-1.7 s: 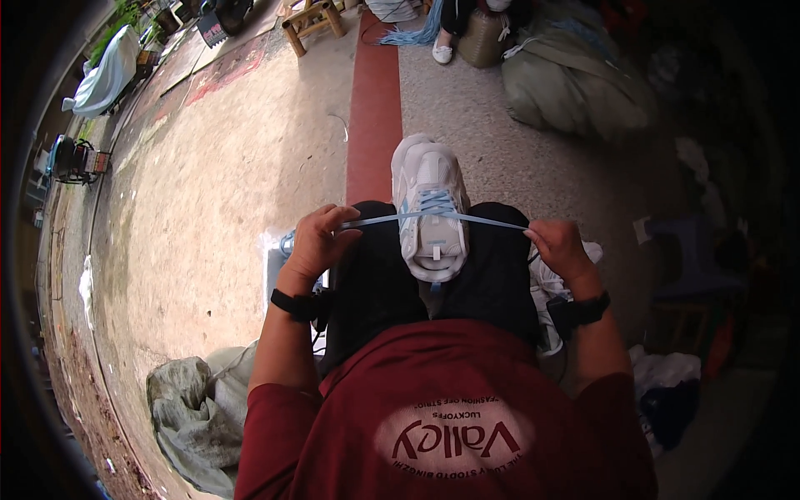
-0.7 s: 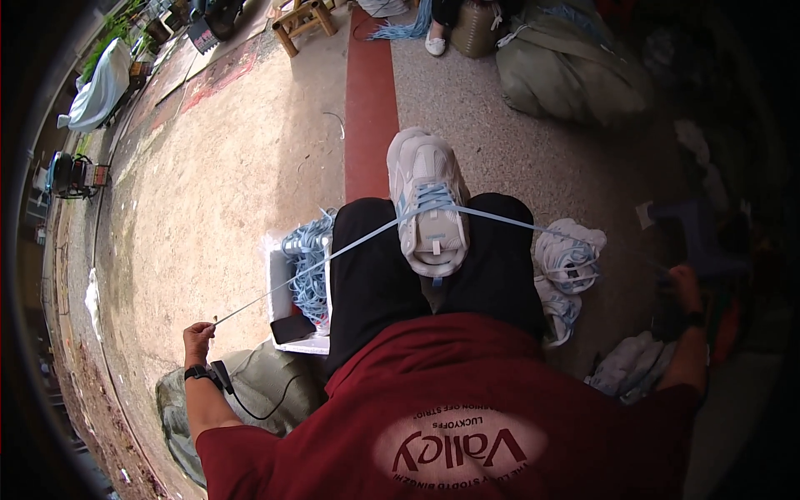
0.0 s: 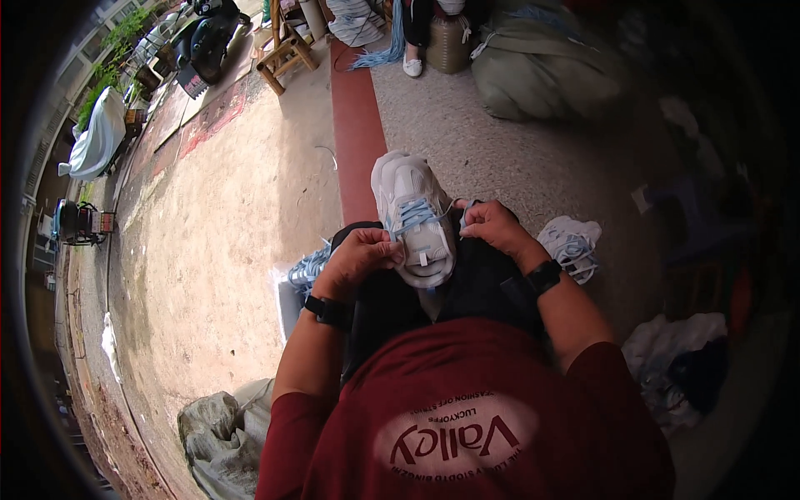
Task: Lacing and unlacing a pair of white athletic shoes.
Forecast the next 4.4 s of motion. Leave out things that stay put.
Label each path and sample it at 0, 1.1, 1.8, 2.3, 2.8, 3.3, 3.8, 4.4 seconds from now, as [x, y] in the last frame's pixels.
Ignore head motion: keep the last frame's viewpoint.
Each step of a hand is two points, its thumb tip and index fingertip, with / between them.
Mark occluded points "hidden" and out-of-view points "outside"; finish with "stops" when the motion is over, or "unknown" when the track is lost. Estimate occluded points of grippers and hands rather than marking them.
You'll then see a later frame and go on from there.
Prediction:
left hand: [398, 241]/[397, 250] [419, 236]/[416, 238] [397, 239]/[395, 240] [375, 222]/[378, 226] [403, 222]/[399, 223] [402, 236]/[395, 233] [392, 235]/[393, 229] [408, 238]/[412, 228]
right hand: [463, 231]/[469, 231] [437, 226]/[441, 224] [444, 225]/[445, 222] [418, 233]/[411, 227] [421, 231]/[417, 223] [411, 231]/[407, 228] [400, 236]/[403, 234] [424, 232]/[425, 231]

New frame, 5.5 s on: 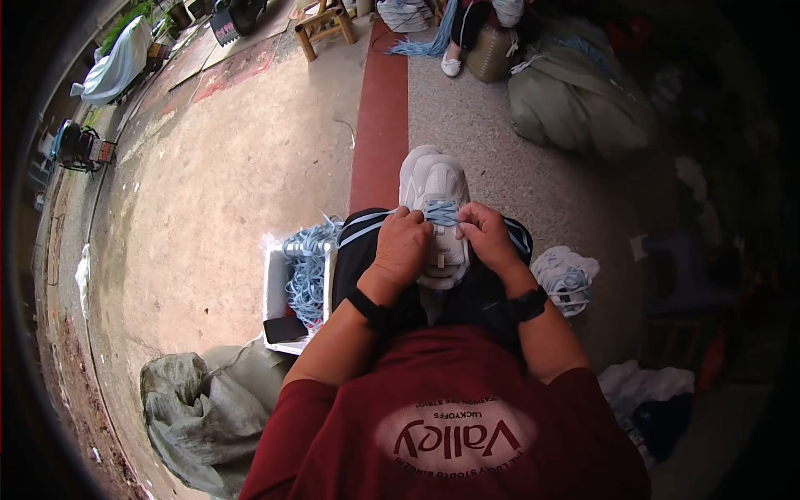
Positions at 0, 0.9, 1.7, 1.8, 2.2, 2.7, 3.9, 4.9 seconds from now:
left hand: [426, 235]/[424, 236] [430, 232]/[432, 226] [429, 230]/[427, 229] [427, 229]/[425, 227] [430, 227]/[431, 224] [446, 229]/[445, 224] [447, 272]/[449, 268] [423, 232]/[421, 225]

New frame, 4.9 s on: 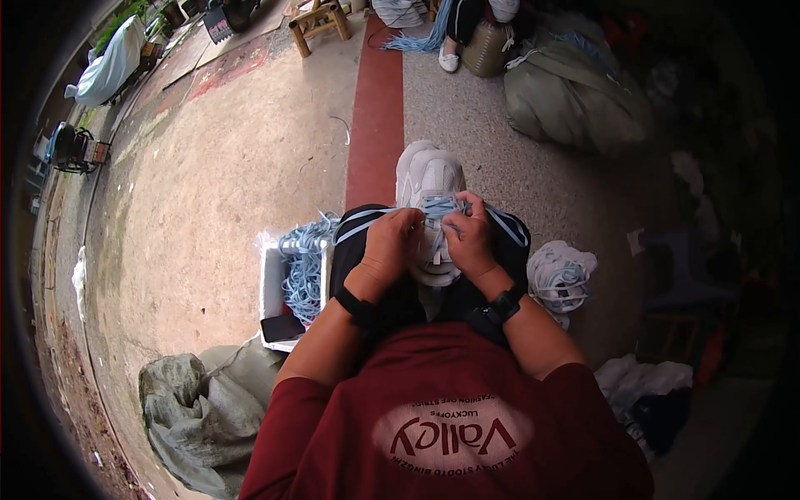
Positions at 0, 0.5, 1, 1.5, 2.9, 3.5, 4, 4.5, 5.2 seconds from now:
left hand: [422, 228]/[420, 221] [424, 221]/[429, 213] [417, 226]/[417, 221] [240, 274]/[238, 273] [417, 208]/[419, 220] [402, 203]/[399, 206] [409, 206]/[409, 219] [406, 204]/[408, 220] [404, 210]/[393, 219]
right hand: [447, 228]/[447, 222] [449, 231]/[449, 220] [444, 236]/[438, 229] [618, 245]/[612, 251] [462, 215]/[457, 214] [471, 222]/[470, 209] [458, 223]/[464, 224] [468, 212]/[469, 214] [453, 225]/[467, 215]

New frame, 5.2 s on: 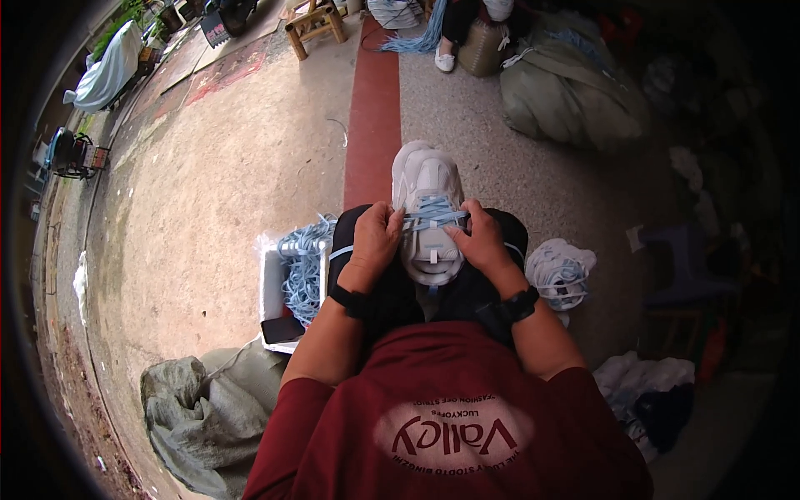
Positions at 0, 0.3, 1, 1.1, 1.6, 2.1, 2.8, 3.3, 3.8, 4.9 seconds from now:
left hand: [400, 210]/[389, 219] [404, 212]/[390, 210] [403, 236]/[394, 225] [414, 235]/[404, 221] [420, 231]/[410, 220] [420, 233]/[409, 224] [402, 226]/[391, 230] [411, 227]/[409, 225] [425, 223]/[422, 222] [410, 222]/[404, 222]
right hand: [449, 225]/[463, 214] [453, 229]/[466, 229] [488, 236]/[491, 221] [468, 228]/[468, 217] [449, 218]/[446, 218] [456, 216]/[451, 208] [447, 224]/[452, 219] [454, 228]/[465, 223] [451, 225]/[462, 223] [466, 240]/[447, 232]

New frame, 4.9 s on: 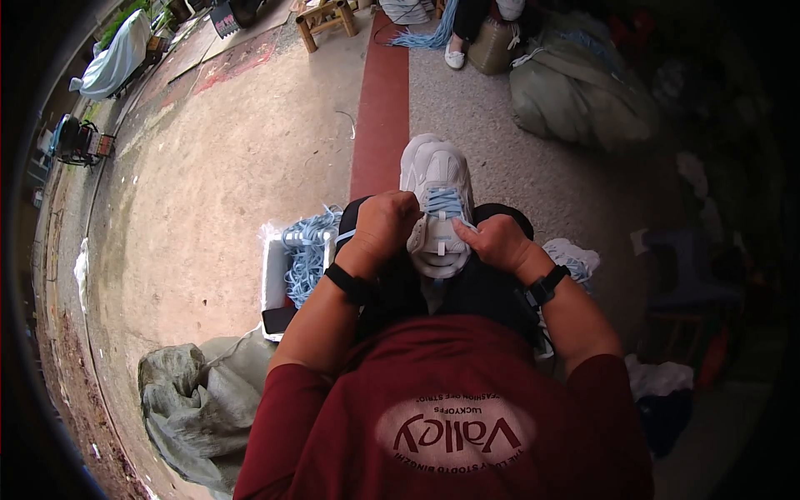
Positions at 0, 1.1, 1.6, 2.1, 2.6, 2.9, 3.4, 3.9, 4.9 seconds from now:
left hand: [417, 214]/[411, 213] [245, 306]/[244, 307] [379, 249]/[378, 255] [407, 213]/[405, 216] [405, 216]/[407, 217] [442, 232]/[439, 235] [452, 220]/[447, 221] [408, 226]/[406, 230] [421, 214]/[414, 211]
right hand: [472, 233]/[454, 225] [602, 317]/[601, 317] [498, 261]/[505, 260] [461, 209]/[467, 216] [458, 211]/[465, 216] [458, 221]/[463, 221] [459, 221]/[461, 222] [434, 237]/[436, 233] [440, 230]/[435, 212]

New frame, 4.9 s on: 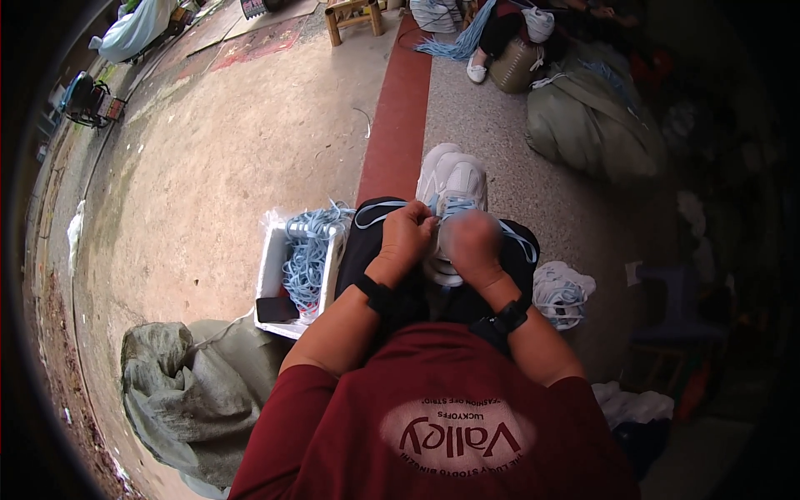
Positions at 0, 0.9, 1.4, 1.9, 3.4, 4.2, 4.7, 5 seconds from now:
light blue shoelace: [452, 207] [448, 205] [460, 215] [454, 223] [455, 221] [455, 225] [453, 225] [447, 223]
left hand: [435, 221]/[428, 218] [430, 225]/[430, 222] [433, 228]/[428, 223] [269, 238]/[263, 241] [440, 209]/[429, 228] [368, 240]/[365, 242] [280, 263]/[280, 262] [278, 275]/[276, 275]
right hand: [452, 239]/[450, 221] [436, 228]/[438, 228] [508, 241]/[503, 251] [610, 276]/[607, 282] [473, 219]/[475, 217] [526, 265]/[526, 270] [584, 281]/[583, 283] [582, 284]/[582, 283]

